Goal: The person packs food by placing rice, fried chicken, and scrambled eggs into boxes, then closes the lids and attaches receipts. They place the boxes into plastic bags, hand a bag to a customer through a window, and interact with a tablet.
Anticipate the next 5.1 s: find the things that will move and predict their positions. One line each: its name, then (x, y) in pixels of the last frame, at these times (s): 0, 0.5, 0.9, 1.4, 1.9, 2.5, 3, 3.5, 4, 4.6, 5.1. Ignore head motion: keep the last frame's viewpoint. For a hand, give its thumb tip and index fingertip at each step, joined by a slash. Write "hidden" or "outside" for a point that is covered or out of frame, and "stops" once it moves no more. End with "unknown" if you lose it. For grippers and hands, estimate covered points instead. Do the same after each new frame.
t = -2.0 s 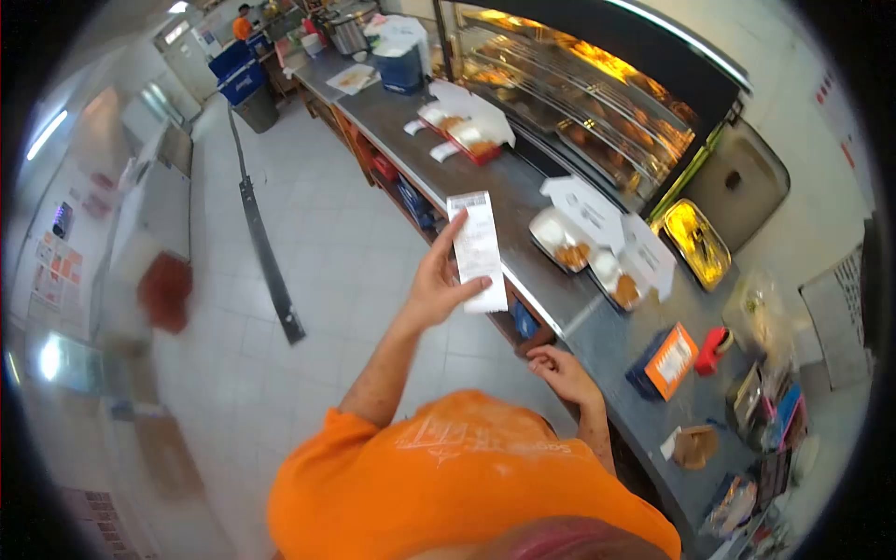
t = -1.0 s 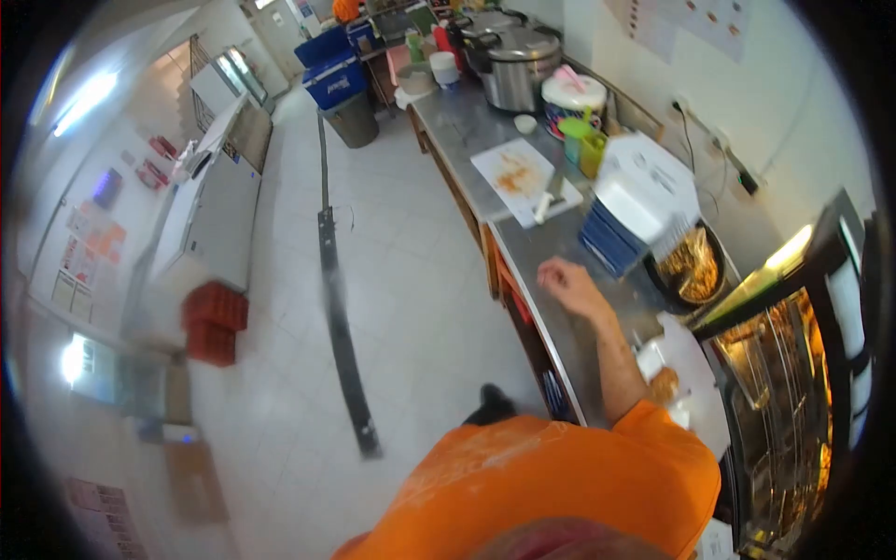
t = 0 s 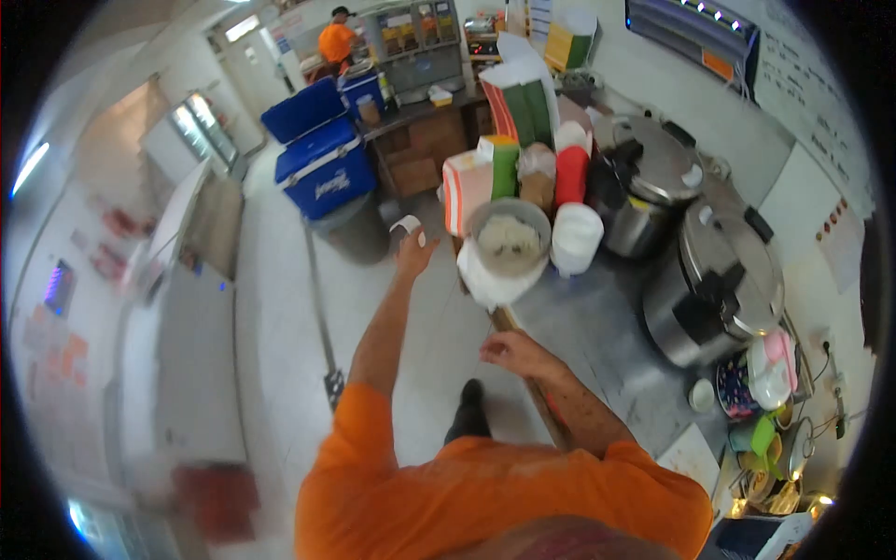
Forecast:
white paper receipt: (407, 228) (430, 167) (443, 170) (456, 151) (463, 140) (472, 126) (529, 120) (421, 119) (402, 192) hidden hidden
green, orange and white food box: (472, 189) (461, 187) (470, 163) (470, 157) (559, 156) (596, 351) (606, 347) stops
yellow, orange and white food box: hidden hidden hidden (465, 212) (509, 215) (480, 183) stops
clear plastic glove: hidden hidden hidden hidden hidden hidden (539, 145) (459, 138) (440, 186) (497, 221) (561, 352)
bunch of clear plastic gloves: (536, 162) (536, 162) (536, 162) (536, 162) (536, 162) (536, 162) (536, 162) (529, 172) (555, 163) (540, 160) (540, 160)
left hand: (440, 243)/(419, 229) (448, 171)/(447, 166) (465, 185)/(458, 174) (459, 162)/(460, 160) (468, 177)/(464, 174) (487, 149)/(482, 141) (535, 130)/(532, 132) (423, 128)/(429, 131) (404, 186)/(415, 187) (479, 207)/(480, 214) (530, 344)/(533, 354)
right hand: (487, 355)/(486, 346) (454, 170)/(456, 160) (470, 139)/(473, 135) (464, 142)/(463, 133) (554, 162)/(554, 168) (633, 346)/(634, 362) (599, 253)/(606, 249) (544, 151)/(544, 145) (537, 178)/(544, 181) (508, 223)/(524, 219) (573, 380)/(583, 389)

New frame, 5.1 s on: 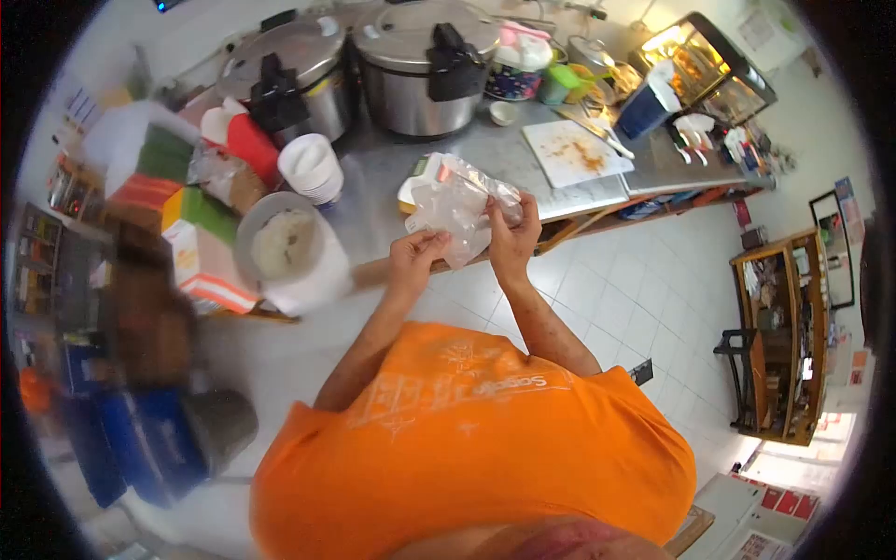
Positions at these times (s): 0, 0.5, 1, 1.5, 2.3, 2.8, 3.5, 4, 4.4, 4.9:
white paper receipt: hidden (508, 251) (531, 252) (494, 210) (391, 225) hidden hidden hidden hidden hidden
green, orange and white food box: (423, 182) (423, 182) (423, 182) (423, 182) (415, 192) (656, 204) (667, 163) (658, 168) (694, 147) (710, 149)
clear plastic glove: (459, 206) (539, 261) (527, 237) (511, 194) hidden hidden hidden hidden hidden hidden
left hand: (442, 234)/(447, 236) (526, 273)/(516, 279) (539, 280)/(528, 276) (500, 237)/(493, 237) (404, 209)/(388, 203) (639, 203)/(636, 203) (671, 148)/(666, 148) (665, 165)/(655, 157) (701, 143)/(693, 138) (715, 142)/(709, 142)
right hand: (492, 202)/(503, 195) (546, 268)/(547, 268) (534, 245)/(524, 232) (532, 187)/(507, 181) (618, 234)/(604, 240) (683, 193)/(688, 184) (721, 136)/(719, 133) (714, 98)/(708, 99) (747, 115)/(746, 115) (745, 116)/(743, 114)

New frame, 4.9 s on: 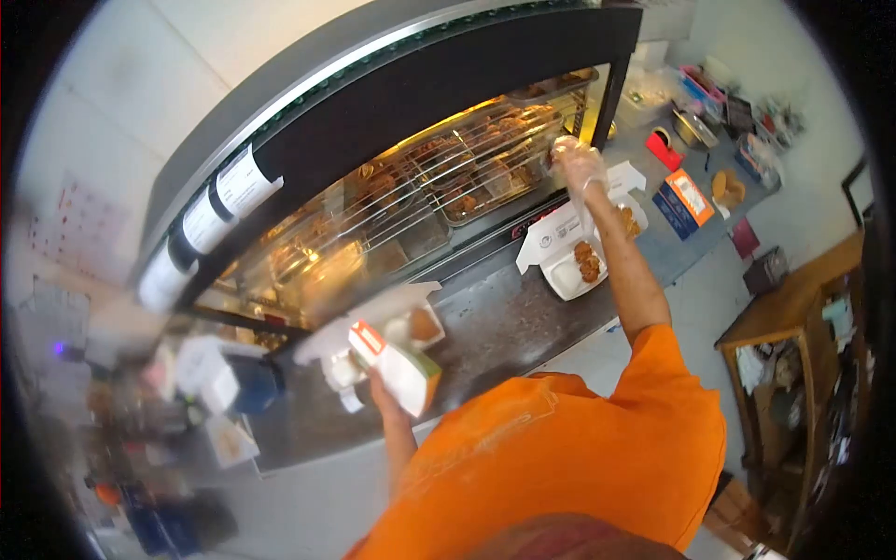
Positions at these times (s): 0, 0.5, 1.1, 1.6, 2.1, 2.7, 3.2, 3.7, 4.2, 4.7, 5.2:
green, orange and white food box: (395, 367) (392, 374) (388, 383) (403, 385) (399, 356) (375, 372) (368, 374) (389, 392) (417, 399) (428, 365) (409, 374)
sliding glass warmer door: (483, 168) (337, 264) stops
handful of fried chicken pieces: hidden hidden hidden hidden (431, 229) (391, 376) (392, 377) (416, 394) (442, 400) (454, 373) (435, 380)
right hand: (553, 154)/(555, 147) (425, 87)/(425, 74) (413, 88)/(413, 69) (420, 98)/(419, 70) (431, 244)/(426, 212) (407, 384)/(376, 358) (456, 125)/(452, 109) (410, 104)/(402, 75) (404, 101)/(399, 70) (403, 109)/(400, 76) (416, 88)/(423, 58)

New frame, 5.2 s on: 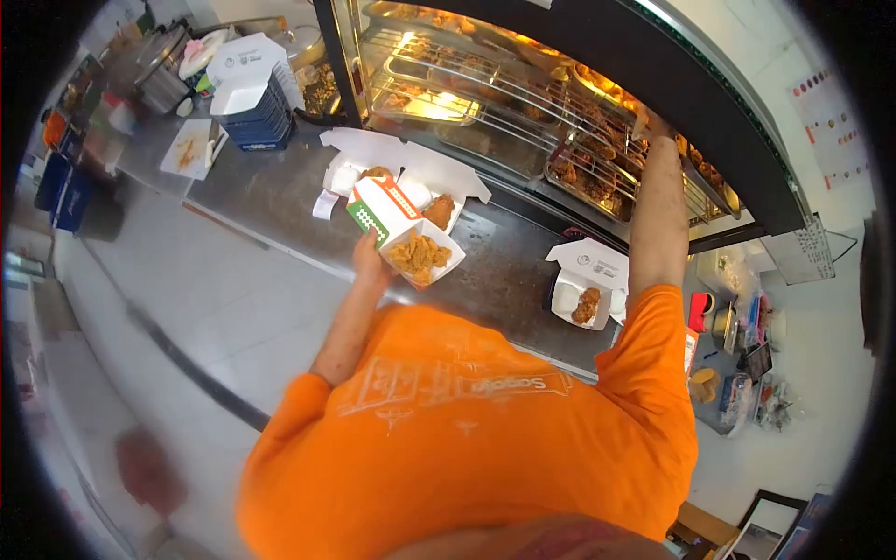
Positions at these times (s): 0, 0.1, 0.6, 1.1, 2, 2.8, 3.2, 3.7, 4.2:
white paper receipt: hidden hidden hidden hidden (439, 210) (427, 191) (305, 155) (333, 149) (343, 135)
green, orange and white food box: (403, 231) (403, 232) (415, 213) (372, 210) (492, 264) (523, 267) stops
clear plastic glove: hidden hidden hidden hidden hidden (443, 227) (350, 166) hidden hidden
sliding glass warmer door: (462, 95) (462, 95) (462, 95) (462, 95) (462, 95) (462, 95) (462, 95) (518, 122) (601, 194)
handful of fried chicken pieces: (417, 256) (418, 257) (433, 240) (392, 231) (484, 290) (523, 282) stops
handful of fried chicken pieces: hidden hidden (536, 193) (404, 221) (487, 280) (524, 274) stops
left hand: (373, 226)/(386, 222) (373, 226)/(387, 223) (382, 212)/(396, 206) (348, 217)/(360, 210) (446, 214)/(447, 207) (442, 208)/(424, 174) (345, 170)/(318, 147) (372, 182)/(349, 151) (376, 147)/(353, 131)
right hand: (639, 81)/(662, 75) (647, 83)/(670, 80) (542, 187)/(539, 178) (424, 227)/(419, 196) (503, 300)/(504, 298) (437, 203)/(453, 186) (435, 177)/(442, 166) (587, 164)/(590, 168) (678, 230)/(685, 236)

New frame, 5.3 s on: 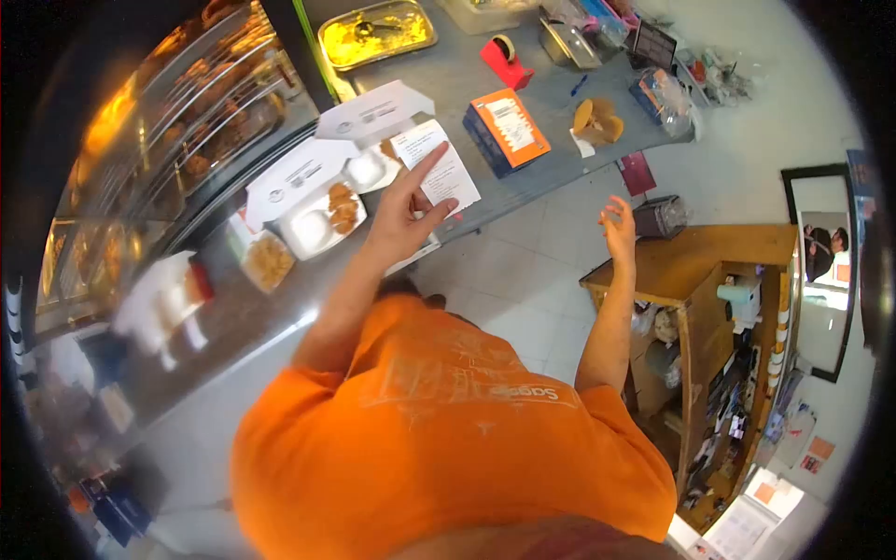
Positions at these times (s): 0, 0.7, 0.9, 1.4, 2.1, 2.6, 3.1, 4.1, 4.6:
white paper receipt: (437, 168) (461, 162) (461, 159) (457, 176) (457, 179) (457, 182) (458, 172) hidden hidden
blue pen: (578, 85) (578, 85) (582, 91) (617, 108) (497, 188) (494, 174) (460, 163) hidden hidden
left hand: (447, 205)/(440, 145) (484, 186)/(463, 156) (486, 177)/(468, 151) (474, 190)/(455, 168) (470, 208)/(446, 175) (471, 212)/(448, 179) (473, 202)/(450, 169) (494, 114)/(487, 122) (487, 93)/(479, 95)
right hand: (603, 208)/(603, 205) (592, 88)/(582, 79) (594, 95)/(586, 86) (608, 111)/(601, 114) (489, 180)/(484, 184) (482, 170)/(480, 168) (481, 183)/(457, 165) (585, 225)/(581, 226) (532, 178)/(533, 178)

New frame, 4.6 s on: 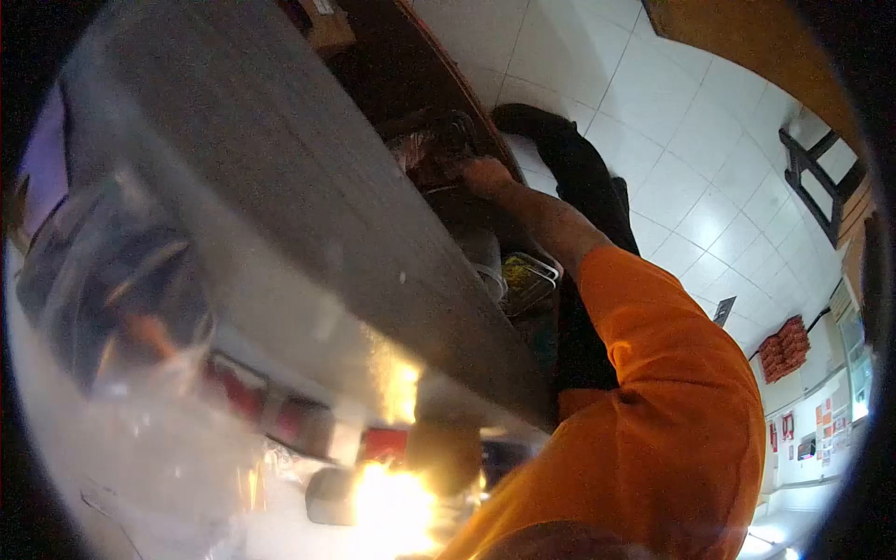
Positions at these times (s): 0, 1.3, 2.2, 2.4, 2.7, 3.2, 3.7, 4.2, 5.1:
black serving spoon: hidden outside (401, 517) (398, 507) (391, 487) (393, 486) (394, 493) (407, 532) (417, 534)
scoop of scrambled egg: hidden hidden hidden hidden hidden hidden (401, 482) (406, 527) (499, 531)
left hand: (426, 458)/(432, 460) outside/(510, 550) (506, 519)/(502, 511) (464, 522)/(458, 515) (414, 488)/(412, 475) (406, 474)/(404, 462) (416, 485)/(404, 471) (498, 512)/(496, 505) (455, 539)/(451, 534)
right hand: (467, 180)/(462, 164) outside (391, 504)/(387, 498) (381, 484)/(375, 479) (383, 461)/(375, 457) (387, 457)/(385, 454) (383, 464)/(382, 460) (394, 508)/(394, 503) (405, 512)/(405, 508)

